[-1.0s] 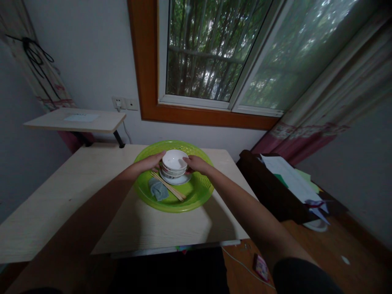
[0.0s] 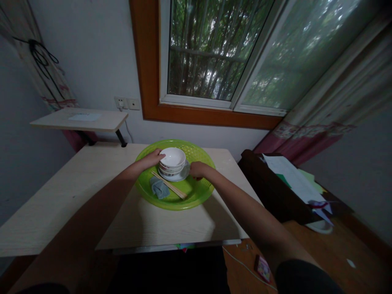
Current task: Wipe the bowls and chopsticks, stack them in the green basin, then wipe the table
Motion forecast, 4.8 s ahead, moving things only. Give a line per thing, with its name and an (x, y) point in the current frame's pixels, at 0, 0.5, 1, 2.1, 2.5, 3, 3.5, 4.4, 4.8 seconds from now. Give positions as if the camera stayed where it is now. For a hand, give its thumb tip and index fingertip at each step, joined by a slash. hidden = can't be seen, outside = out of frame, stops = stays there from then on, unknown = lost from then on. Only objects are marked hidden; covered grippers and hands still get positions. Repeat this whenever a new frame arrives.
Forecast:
wooden chopsticks: (169, 185) (168, 184) (169, 174) (178, 157) (178, 157) (179, 156) (180, 156) (183, 181) (183, 181)
left hand: (165, 155)/(166, 153) (163, 150)/(165, 151) (163, 149)/(165, 148) (171, 159)/(167, 157) (171, 159)/(167, 157) (169, 154)/(169, 156) (169, 156)/(170, 157) (156, 181)/(155, 179) (154, 192)/(155, 188)
right hand: (186, 176)/(190, 177) (178, 198)/(178, 192) (184, 187)/(184, 186) (188, 161)/(186, 159) (186, 159)/(185, 159) (187, 160)/(189, 160) (188, 160)/(188, 159) (197, 181)/(197, 182) (197, 180)/(198, 181)

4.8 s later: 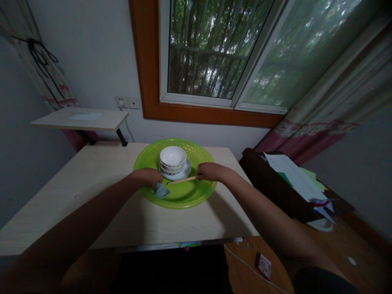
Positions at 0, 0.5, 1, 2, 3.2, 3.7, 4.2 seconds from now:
wooden chopsticks: (184, 180) (176, 186) (174, 189) (173, 187) (171, 185) hidden hidden
gray-blue cloth: (161, 190) (156, 167) (157, 170) (158, 171) stops
left hand: (156, 190)/(157, 186) (152, 167)/(156, 167) (152, 168)/(157, 169) (151, 170)/(157, 170) stops
right hand: (198, 178)/(199, 179) (191, 184)/(190, 185) (187, 189)/(187, 187) (184, 187)/(186, 184) (182, 185)/(185, 185) unknown

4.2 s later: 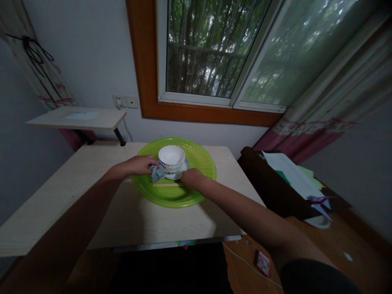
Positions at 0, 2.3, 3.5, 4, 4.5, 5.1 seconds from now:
stack of white patterned bowls: (171, 158) (174, 159) (174, 160) (181, 159) (200, 155) (212, 155)
small white plate: (174, 169) (172, 168) (170, 169) (177, 168) (196, 163) (206, 162)
wooden chopsticks: hidden (175, 185) (175, 185) (183, 183) (202, 176) (215, 176)
gray-blue cloth: (157, 173) (157, 149) (126, 175) (132, 177) stops
green plastic basin: (175, 173) (175, 173) (175, 173) (184, 172) (203, 165) (217, 164)
left hand: (151, 172)/(157, 171) (163, 152)/(166, 151) (129, 182)/(129, 168) (151, 171)/(143, 159) (178, 167)/(167, 153) (191, 167)/(180, 152)

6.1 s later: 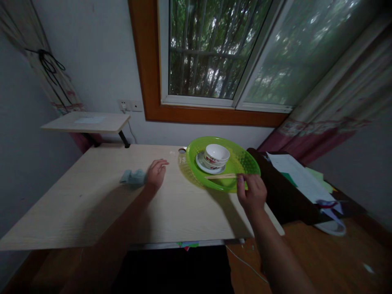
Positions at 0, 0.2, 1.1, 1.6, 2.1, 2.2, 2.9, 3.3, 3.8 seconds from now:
gray-blue cloth: (133, 177) (133, 177) (159, 181) (164, 185) (171, 187) (170, 186) (164, 186) (161, 186) (170, 170)
left hand: (164, 166)/(168, 164) (137, 182)/(138, 180) (157, 171)/(156, 171) (163, 173)/(162, 176) (166, 181)/(165, 172) (167, 184)/(166, 172) (153, 196)/(158, 191) (143, 175)/(146, 173) (135, 174)/(136, 171)
right hand: (239, 180)/(236, 179) (210, 201)/(205, 199) (163, 193)/(167, 179) (174, 179)/(175, 176) (180, 176)/(182, 172) (177, 177)/(179, 172) (183, 195)/(176, 191) (153, 207)/(156, 188) (162, 181)/(168, 171)

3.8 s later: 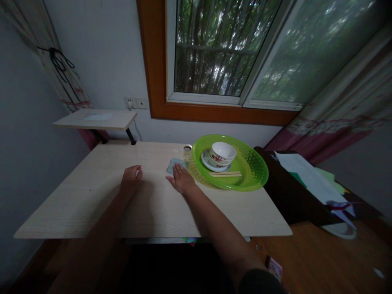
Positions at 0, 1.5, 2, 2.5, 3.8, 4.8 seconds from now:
gray-blue cloth: (176, 167) (172, 158) (182, 171) (167, 170) (142, 154) hidden
left hand: (141, 171)/(142, 168) (135, 172)/(138, 168) (138, 173)/(141, 170) (140, 173)/(142, 167) (144, 160)/(148, 157) unknown
right hand: (167, 178)/(173, 168) (168, 162)/(170, 156) (179, 178)/(180, 170) (162, 179)/(162, 171) (186, 180)/(180, 175) (199, 182)/(194, 179)

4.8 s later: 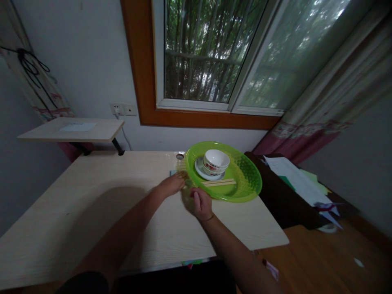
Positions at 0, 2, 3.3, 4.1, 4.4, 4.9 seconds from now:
gray-blue cloth: hidden (134, 171) (139, 164) (172, 190) (165, 180) (155, 165)
right hand: (194, 195)/(189, 192) (187, 194)/(183, 192) (187, 197)/(184, 197) (193, 199)/(190, 200) (189, 204)/(192, 210) (188, 204)/(192, 211)

